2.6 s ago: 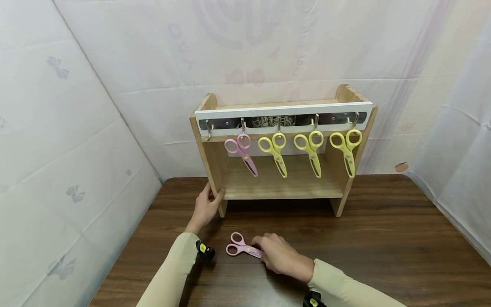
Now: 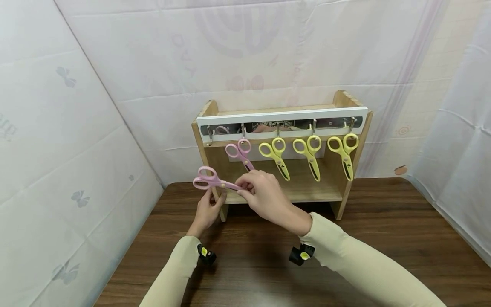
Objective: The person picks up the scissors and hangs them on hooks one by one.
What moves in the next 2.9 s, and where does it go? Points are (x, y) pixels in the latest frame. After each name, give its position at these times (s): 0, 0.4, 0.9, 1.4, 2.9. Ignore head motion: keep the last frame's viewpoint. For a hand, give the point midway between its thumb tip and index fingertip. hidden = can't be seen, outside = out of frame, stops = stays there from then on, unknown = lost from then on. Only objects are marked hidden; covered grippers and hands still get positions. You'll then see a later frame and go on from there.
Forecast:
pink scissors: (217, 182) (213, 162) stops
right hand: (230, 190) (220, 178) (222, 177) (221, 182) (217, 181)

